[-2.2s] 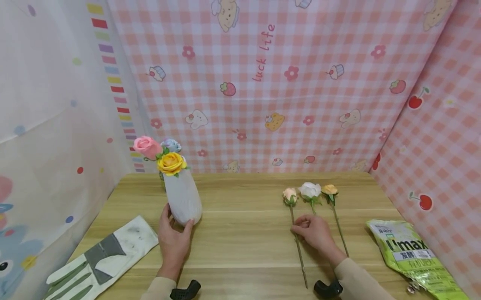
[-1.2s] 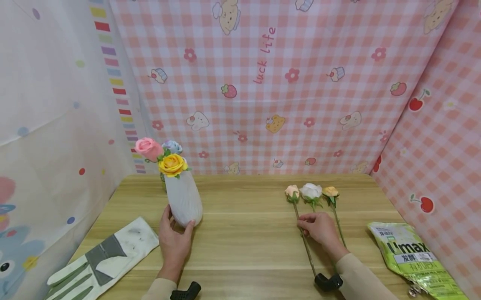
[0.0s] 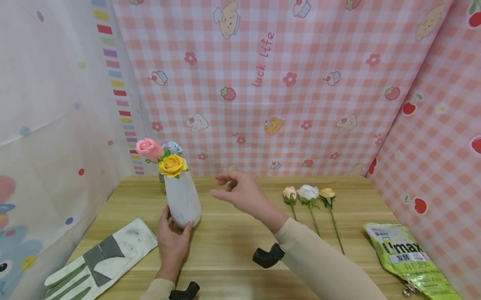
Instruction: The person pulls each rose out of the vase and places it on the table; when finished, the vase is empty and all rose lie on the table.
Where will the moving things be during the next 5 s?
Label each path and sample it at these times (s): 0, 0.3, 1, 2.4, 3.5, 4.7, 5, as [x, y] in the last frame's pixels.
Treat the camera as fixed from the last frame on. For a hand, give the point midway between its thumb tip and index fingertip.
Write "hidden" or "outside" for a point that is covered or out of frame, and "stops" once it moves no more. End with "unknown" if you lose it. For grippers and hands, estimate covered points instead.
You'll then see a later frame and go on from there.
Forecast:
yellow rose: [173, 167] [173, 167] [172, 166] [189, 145] [196, 144] [302, 137] [320, 169]
right hand: [214, 185] [184, 172] [172, 166] [182, 154] [188, 153] [272, 143] [294, 175]

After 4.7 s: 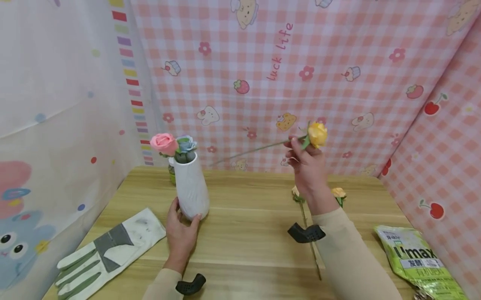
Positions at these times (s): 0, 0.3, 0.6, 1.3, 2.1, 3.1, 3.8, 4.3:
yellow rose: [316, 135] [333, 169] [325, 180] [294, 186] [288, 185] [285, 192] stops
right hand: [286, 140] [307, 173] [303, 189] [283, 198] [283, 198] [282, 201] [284, 201] [293, 195]

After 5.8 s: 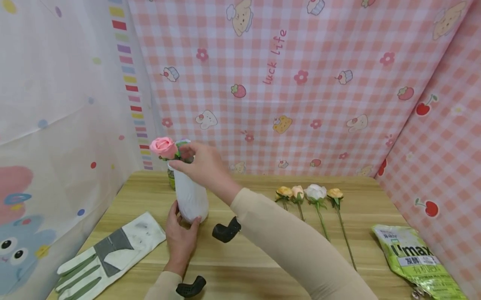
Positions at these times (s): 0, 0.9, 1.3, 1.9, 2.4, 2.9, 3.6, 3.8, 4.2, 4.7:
pink rose: [164, 148] [172, 148] [183, 139] [203, 134] [204, 135] [207, 134] [224, 120] [241, 121] [258, 116] [325, 127]
right hand: [177, 157] [176, 156] [184, 157] [196, 153] [196, 155] [197, 152] [209, 139] [220, 137] [235, 130] [289, 136]

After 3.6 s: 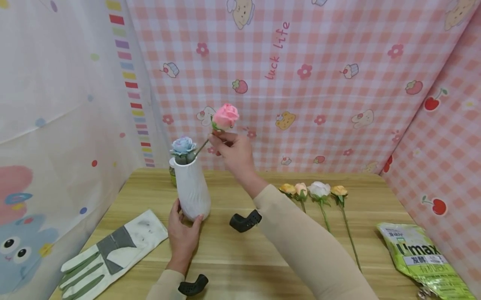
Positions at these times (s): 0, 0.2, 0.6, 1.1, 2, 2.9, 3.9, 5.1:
pink rose: [225, 118] [242, 118] [260, 112] [329, 124] [285, 160] [271, 177] [269, 188] [272, 188]
right hand: [210, 137] [221, 135] [236, 128] [292, 133] [276, 180] [268, 194] [266, 202] [261, 189]

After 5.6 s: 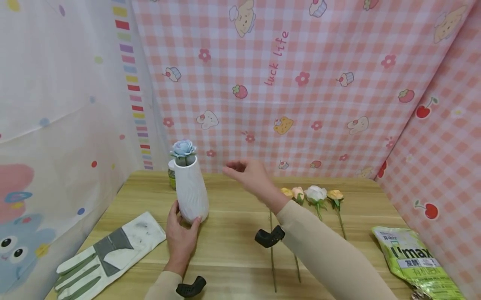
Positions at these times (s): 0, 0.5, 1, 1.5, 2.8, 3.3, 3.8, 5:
light blue rose: [183, 149] [183, 149] [174, 156] [175, 150] [194, 149] [199, 135] [227, 128] [296, 141]
right hand: [223, 168] [193, 155] [180, 158] [179, 153] [193, 161] [196, 149] [215, 135] [280, 151]

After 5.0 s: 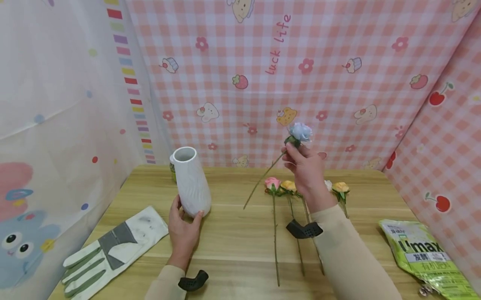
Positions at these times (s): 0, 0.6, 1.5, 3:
light blue rose: [299, 133] [264, 165] [258, 175] [253, 184]
right hand: [282, 144] [259, 176] [255, 186] [255, 185]

